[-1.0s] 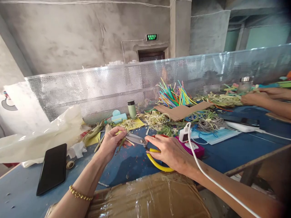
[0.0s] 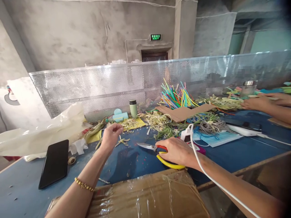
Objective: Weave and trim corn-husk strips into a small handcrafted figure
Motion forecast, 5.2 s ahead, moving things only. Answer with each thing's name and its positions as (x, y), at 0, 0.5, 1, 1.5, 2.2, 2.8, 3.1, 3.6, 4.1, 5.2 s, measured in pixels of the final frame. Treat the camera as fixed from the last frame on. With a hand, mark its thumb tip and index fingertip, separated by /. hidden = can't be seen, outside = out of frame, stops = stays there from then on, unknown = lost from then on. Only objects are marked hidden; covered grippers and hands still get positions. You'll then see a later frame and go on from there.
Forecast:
scissors with red and yellow handles: (156, 149) (145, 151) (148, 152) stops
small woven corn-husk figure: (122, 142) (122, 142) (122, 142) (122, 142) (121, 142) (131, 124) (132, 126) (136, 128) (139, 125) (132, 126)
left hand: (123, 129)/(122, 131) (127, 129)/(124, 133) (133, 138)/(131, 141) (120, 134)/(120, 135) (121, 134)/(121, 135) (131, 128)/(132, 130) (132, 130)/(131, 133) (135, 132)/(135, 137) (135, 135)/(137, 142) (136, 131)/(138, 140)
right hand: (162, 153)/(160, 152) (152, 154)/(149, 152) (128, 138)/(128, 139) (159, 121)/(157, 122) (125, 144)/(123, 142) (127, 134)/(132, 137) (133, 130)/(135, 130) (138, 123)/(140, 128) (140, 121)/(144, 127) (135, 128)/(133, 130)

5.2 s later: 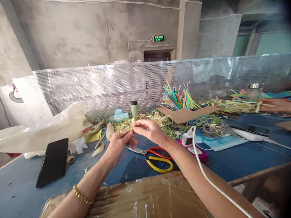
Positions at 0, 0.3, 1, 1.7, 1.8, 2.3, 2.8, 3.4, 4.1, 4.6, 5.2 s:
small woven corn-husk figure: (132, 127) (135, 126) (139, 124) (141, 120) (143, 120) (138, 123) (129, 127) stops
left hand: (136, 132)/(138, 141) (137, 133)/(140, 144) (138, 131)/(140, 135) (140, 135)/(141, 138) (135, 131)/(137, 135) (138, 142)/(137, 145) (134, 137)/(135, 140) (131, 135)/(130, 138) stops
right hand: (135, 129)/(133, 131) (134, 130)/(138, 134) (133, 128)/(136, 131) (138, 122)/(142, 127) (139, 121)/(143, 126) (134, 128)/(138, 133) (140, 123)/(139, 124) (134, 137)/(132, 139) (133, 137)/(133, 138) stops

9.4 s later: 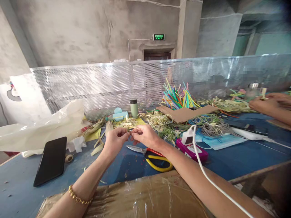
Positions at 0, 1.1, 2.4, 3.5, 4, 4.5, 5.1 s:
left hand: (130, 134)/(129, 138) (129, 136)/(127, 140) (128, 137)/(128, 141) (129, 136)/(128, 141) (129, 139)/(127, 141) (129, 138)/(128, 141) (128, 140)/(128, 142)

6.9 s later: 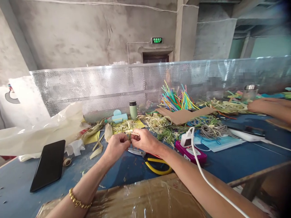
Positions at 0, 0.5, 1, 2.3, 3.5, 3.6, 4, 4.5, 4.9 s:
left hand: (128, 144)/(127, 147) (129, 143)/(127, 148) (127, 146)/(126, 148) (128, 146)/(127, 149) (130, 138)/(129, 142) (130, 138)/(129, 142) (129, 140)/(129, 143) (128, 138)/(127, 142) (126, 139)/(126, 142)

